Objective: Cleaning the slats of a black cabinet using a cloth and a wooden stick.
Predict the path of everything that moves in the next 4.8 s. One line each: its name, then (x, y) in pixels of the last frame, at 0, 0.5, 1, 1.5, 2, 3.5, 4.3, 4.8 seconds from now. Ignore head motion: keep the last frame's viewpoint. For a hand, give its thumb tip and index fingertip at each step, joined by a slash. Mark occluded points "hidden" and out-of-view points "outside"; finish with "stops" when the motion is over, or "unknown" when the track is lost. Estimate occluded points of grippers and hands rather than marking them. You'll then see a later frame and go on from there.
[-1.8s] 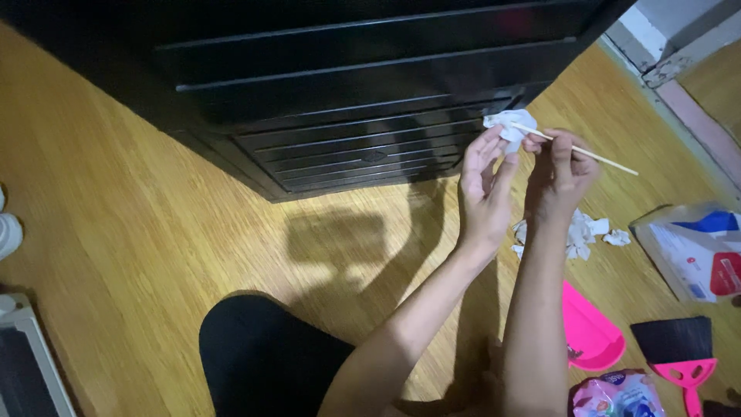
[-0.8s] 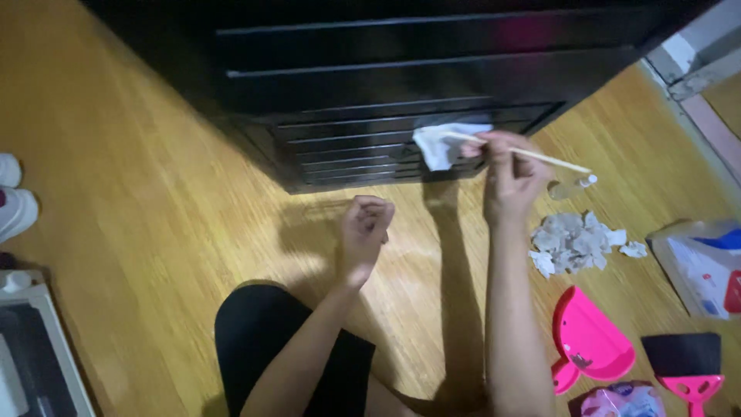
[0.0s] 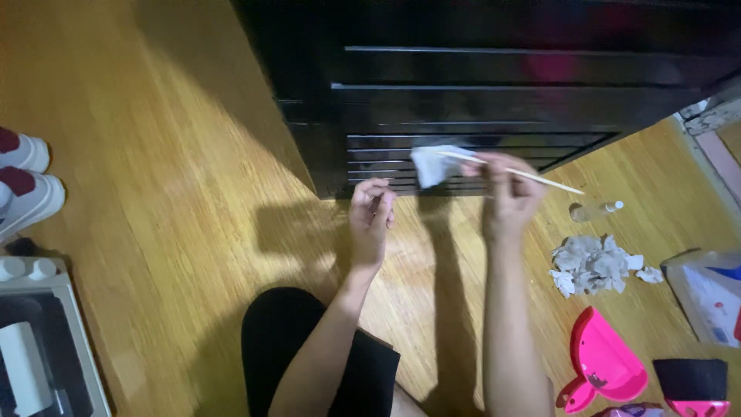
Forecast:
white cleaning cloth: (434, 163) (400, 165) (403, 167) (415, 166) (470, 167) (369, 172) (369, 178) (360, 179)
thin wooden stick: (513, 173) (475, 173) (476, 174) (486, 177) (542, 187) (424, 192) (425, 190) (418, 193)
left hand: (389, 195)/(389, 187) (386, 194)/(386, 188) (384, 193)/(385, 189) (380, 192)/(382, 188) (377, 192)/(380, 193) (368, 202)/(366, 184) (364, 197)/(367, 189) (364, 198)/(367, 191)
right hand: (497, 162)/(486, 158) (456, 162)/(446, 158) (461, 163)/(450, 158) (472, 166)/(461, 161) (531, 172)/(519, 167) (405, 187)/(397, 181) (408, 184)/(401, 176) (401, 186)/(393, 180)

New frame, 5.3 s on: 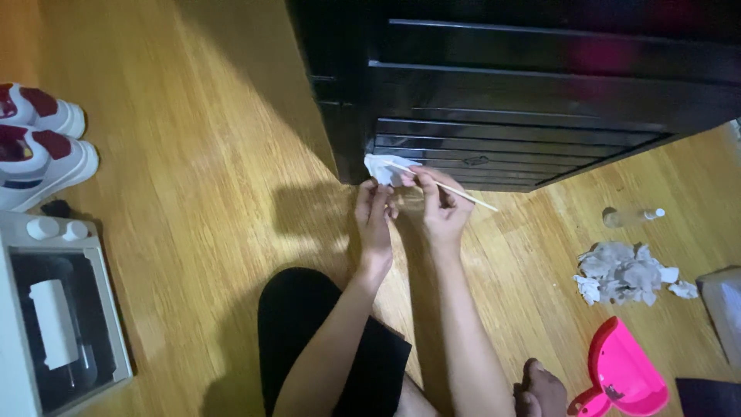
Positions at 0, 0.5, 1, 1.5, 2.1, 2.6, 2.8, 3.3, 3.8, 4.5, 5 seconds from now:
white cleaning cloth: (386, 169) (391, 171) (463, 174) (463, 173) (405, 170) (391, 170) (437, 172) (436, 170) (445, 172) (458, 173) (477, 179)
thin wooden stick: (443, 186) (446, 191) (522, 205) (523, 204) (466, 187) (455, 184) (495, 191) (497, 187) (501, 197) (515, 273) (505, 271)
left hand: (383, 187)/(386, 186) (383, 188)/(387, 187) (385, 187)/(393, 190) (387, 185)/(396, 192) (387, 190)/(387, 186) (382, 184)/(387, 188) (382, 185)/(387, 188) (385, 185)/(389, 186) (442, 169)/(432, 165) (460, 177)/(456, 163) (479, 192)/(481, 178)
right hand: (425, 178)/(419, 170) (432, 182)/(426, 173) (505, 188)/(498, 181) (507, 187)/(498, 181) (450, 176)/(444, 170) (436, 172)/(428, 167) (479, 177)/(471, 171) (481, 175)/(471, 169) (482, 185)/(475, 175) (502, 261)/(494, 253) (494, 262)/(485, 256)

